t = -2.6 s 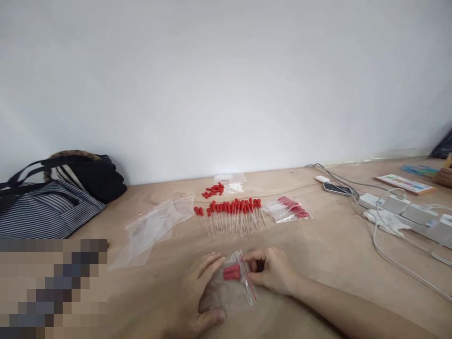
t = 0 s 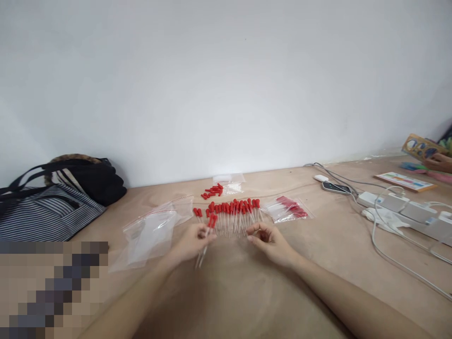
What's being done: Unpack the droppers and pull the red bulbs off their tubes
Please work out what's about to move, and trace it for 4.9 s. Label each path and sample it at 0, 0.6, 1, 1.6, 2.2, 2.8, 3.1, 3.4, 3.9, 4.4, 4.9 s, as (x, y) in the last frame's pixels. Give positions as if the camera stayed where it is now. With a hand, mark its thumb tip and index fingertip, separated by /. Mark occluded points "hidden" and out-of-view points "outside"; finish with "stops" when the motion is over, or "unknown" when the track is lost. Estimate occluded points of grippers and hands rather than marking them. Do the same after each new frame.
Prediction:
bunch of red-bulb droppers: (207, 235) (203, 223) (202, 218) stops
clear zip bag: (281, 208) (281, 208) (281, 208) (281, 208) (280, 208) (280, 209) (278, 207) (289, 201) (225, 287) (216, 303) (214, 309)
bunch of red-bulb droppers: hidden hidden hidden hidden hidden hidden hidden (295, 197) (235, 274) (229, 293) (227, 301)
bunch of red-bulb droppers: hidden hidden hidden hidden hidden hidden hidden (291, 190) (228, 261) (222, 281) (219, 287)
right hand: (247, 239)/(247, 235) (250, 240)/(251, 240) (255, 237)/(255, 238) (282, 198)/(292, 200) (280, 197)/(290, 200) (279, 200)/(288, 204) (283, 193)/(290, 203) (300, 181)/(297, 192) (237, 248)/(245, 253) (241, 267)/(248, 248) (247, 265)/(244, 267)

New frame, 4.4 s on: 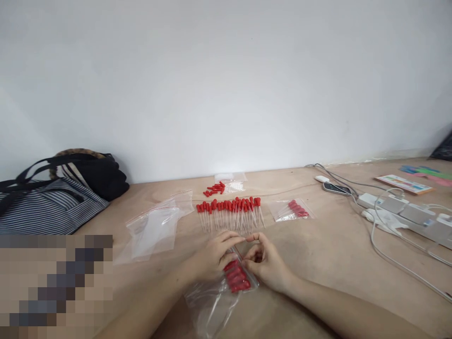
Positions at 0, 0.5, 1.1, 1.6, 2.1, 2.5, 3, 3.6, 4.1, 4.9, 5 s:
bunch of red-bulb droppers: (230, 287) (228, 294) (228, 297) (228, 298) (227, 298) (228, 298) (229, 297) stops
bunch of red-bulb droppers: (224, 275) (220, 281) (220, 283) (220, 285) (219, 285) (220, 286) (221, 284) stops
left hand: (236, 256)/(246, 248) (240, 260)/(237, 271) (232, 258)/(237, 271) (233, 258)/(238, 271) (239, 264)/(239, 269) (242, 266)/(241, 271) (244, 266)/(239, 270) (243, 262)/(240, 268) (240, 260)/(238, 269) (244, 265)/(240, 269) (244, 268)/(241, 270)
right hand: (242, 262)/(249, 244) (248, 260)/(245, 263) (248, 275)/(242, 278) (248, 272)/(246, 278) (249, 271)/(248, 275) (249, 270)/(248, 275) (250, 269)/(249, 274) (251, 268)/(249, 274) (249, 272)/(246, 275) stops

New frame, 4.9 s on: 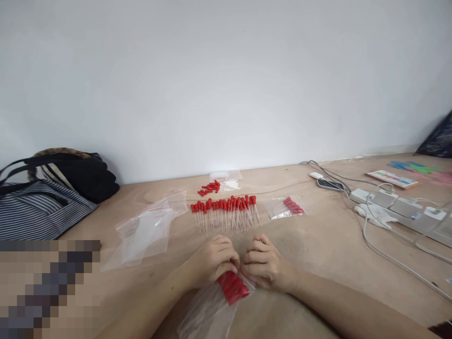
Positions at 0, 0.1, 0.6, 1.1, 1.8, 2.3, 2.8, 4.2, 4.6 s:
clear zip bag: (215, 304) (215, 303) (215, 304) (222, 294) (227, 268) (225, 269) (224, 269) (227, 266) (228, 265)
bunch of red-bulb droppers: (226, 299) (226, 298) (226, 300) (228, 282) (230, 269) (230, 268) (236, 268) (241, 253) (244, 248)
bunch of red-bulb droppers: (218, 285) (218, 285) (219, 287) (224, 274) (228, 261) (228, 262) (227, 264) (235, 261) (235, 262)
left hand: (239, 266)/(236, 270) (240, 268)/(236, 271) (236, 263)/(235, 278) (236, 284)/(237, 264) (219, 273)/(227, 255) (220, 272)/(227, 256) (219, 272)/(227, 258) (221, 268)/(230, 262) (220, 268)/(229, 263)
right hand: (245, 272)/(242, 276) (245, 271)/(242, 276) (241, 272)/(243, 277) (252, 264)/(251, 269) (253, 272)/(250, 278) (237, 279)/(235, 261) (245, 273)/(236, 268) (248, 255)/(247, 252) (246, 243)/(251, 240)

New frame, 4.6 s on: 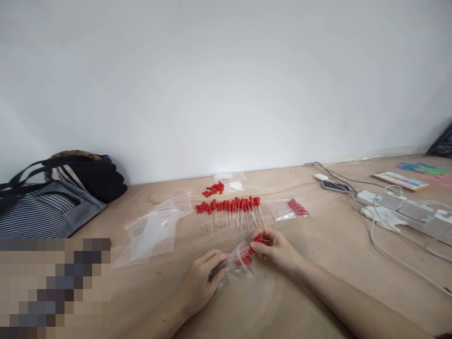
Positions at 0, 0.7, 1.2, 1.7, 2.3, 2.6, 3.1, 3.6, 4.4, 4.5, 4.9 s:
clear zip bag: (233, 265) (231, 266) (233, 265) (232, 268) (235, 271) (226, 291) (160, 226) (159, 228) stops
bunch of red-bulb droppers: (249, 248) (264, 209) (266, 209) (266, 209) (266, 209) (266, 209) hidden hidden hidden hidden hidden
bunch of red-bulb droppers: (240, 262) (235, 260) (236, 259) (240, 265) (250, 250) (264, 222) (260, 210) (264, 209) stops
left hand: (225, 267)/(234, 263) (225, 269)/(234, 264) (225, 268)/(233, 263) (230, 285)/(233, 259) (232, 285)/(233, 254) (219, 271)/(219, 271) (160, 221)/(153, 218) (163, 220)/(156, 217) (213, 242)/(215, 242) stops
right hand: (251, 244)/(256, 241) (260, 201)/(262, 200) (257, 211)/(257, 211) (248, 274)/(247, 265) (256, 245)/(258, 244) (268, 208)/(271, 209) (250, 199)/(254, 197) (277, 198)/(280, 197) unknown

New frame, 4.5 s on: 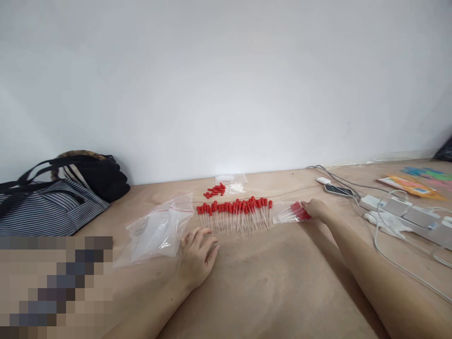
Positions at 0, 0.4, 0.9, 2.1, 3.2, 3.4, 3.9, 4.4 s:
clear zip bag: (293, 209) (295, 208) (298, 245) (223, 275) (224, 287) (223, 287) (223, 289) (221, 293)
bunch of red-bulb droppers: hidden (300, 207) (305, 242) (233, 276) (232, 284) stops
left hand: (215, 244)/(216, 245) (214, 245)/(217, 247) (215, 246)/(217, 246) (237, 291)/(240, 258) (238, 253)/(239, 264) (239, 255)/(240, 261) (239, 255)/(239, 265) (240, 255)/(244, 262)

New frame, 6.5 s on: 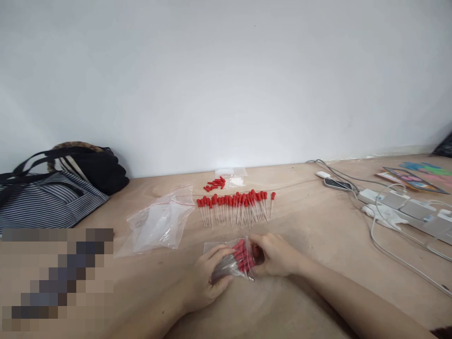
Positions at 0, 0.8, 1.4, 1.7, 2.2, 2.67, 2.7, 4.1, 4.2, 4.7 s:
bunch of red-bulb droppers: (237, 262) (239, 263) (241, 260) (246, 261) (250, 253) (249, 249) (250, 247) (280, 204) (277, 202) (276, 204)
right hand: (251, 274)/(253, 257) (253, 274)/(252, 258) (250, 267)/(250, 251) (252, 272)/(253, 263) (259, 266)/(256, 255) (252, 256)/(247, 249) (252, 255)/(248, 248) (275, 195)/(278, 195) (271, 194)/(274, 193) (278, 195)/(282, 193)

